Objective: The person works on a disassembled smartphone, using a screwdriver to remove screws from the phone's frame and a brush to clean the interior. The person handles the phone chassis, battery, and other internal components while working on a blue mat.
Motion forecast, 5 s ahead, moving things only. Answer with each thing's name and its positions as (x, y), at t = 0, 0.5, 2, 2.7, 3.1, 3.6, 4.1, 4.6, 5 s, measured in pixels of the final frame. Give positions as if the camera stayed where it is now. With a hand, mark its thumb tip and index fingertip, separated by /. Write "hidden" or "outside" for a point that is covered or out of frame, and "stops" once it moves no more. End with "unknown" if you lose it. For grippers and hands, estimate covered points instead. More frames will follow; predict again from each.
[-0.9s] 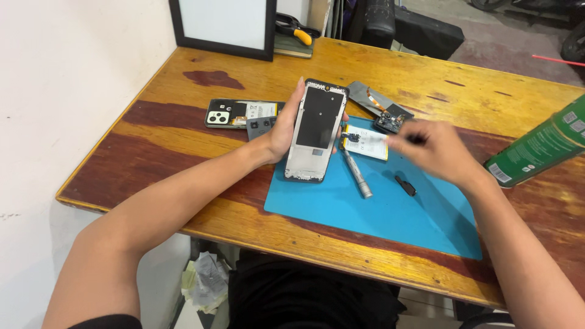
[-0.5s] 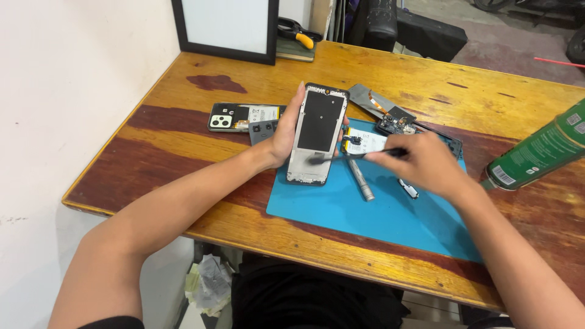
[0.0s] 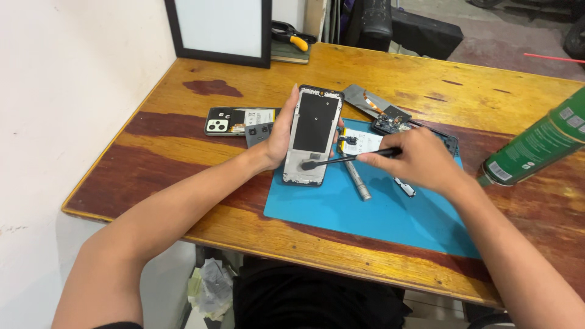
phone chassis frame: (313, 135) (310, 136) (311, 137) (319, 147) stops
black cleaning brush: (355, 158) (371, 148) (329, 182) (368, 117) (372, 119) (368, 132) (369, 158) (354, 162) (356, 170)
left hand: (292, 85)/(339, 111) (291, 82)/(336, 120) (291, 86)/(337, 120) (293, 97)/(348, 130) (292, 96)/(345, 129) (293, 94)/(346, 130) stops
right hand: (365, 163)/(380, 156) (384, 150)/(401, 151) (339, 187)/(360, 184) (383, 127)/(404, 135) (387, 128)/(404, 131) (380, 141)/(396, 147) (382, 163)/(398, 159) (367, 170)/(382, 160) (366, 175)/(394, 174)

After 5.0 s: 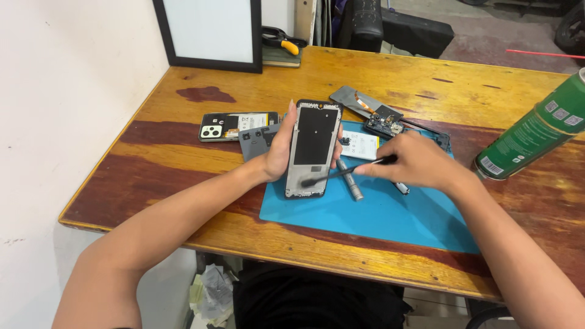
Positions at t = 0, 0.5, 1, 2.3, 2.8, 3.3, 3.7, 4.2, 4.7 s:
phone chassis frame: (314, 149) (317, 148) (314, 148) (314, 151) (315, 130) (330, 144) (311, 116) (286, 104) (295, 129)
black cleaning brush: (352, 170) (334, 181) (328, 167) (349, 129) (378, 125) (375, 122) (382, 115) stops
left hand: (290, 100)/(341, 134) (290, 103)/(342, 132) (287, 101)/(339, 137) (290, 103)/(341, 140) (328, 116)/(327, 107) (332, 126)/(337, 116) (305, 95)/(311, 86) (289, 79)/(286, 72) (309, 102)/(308, 99)
right hand: (362, 175)/(390, 172) (350, 182)/(371, 172) (351, 168)/(373, 159) (374, 137)/(398, 142) (386, 134)/(400, 140) (387, 147)/(409, 150) (390, 139)/(405, 141) (412, 136)/(411, 116) (393, 145)/(404, 128)

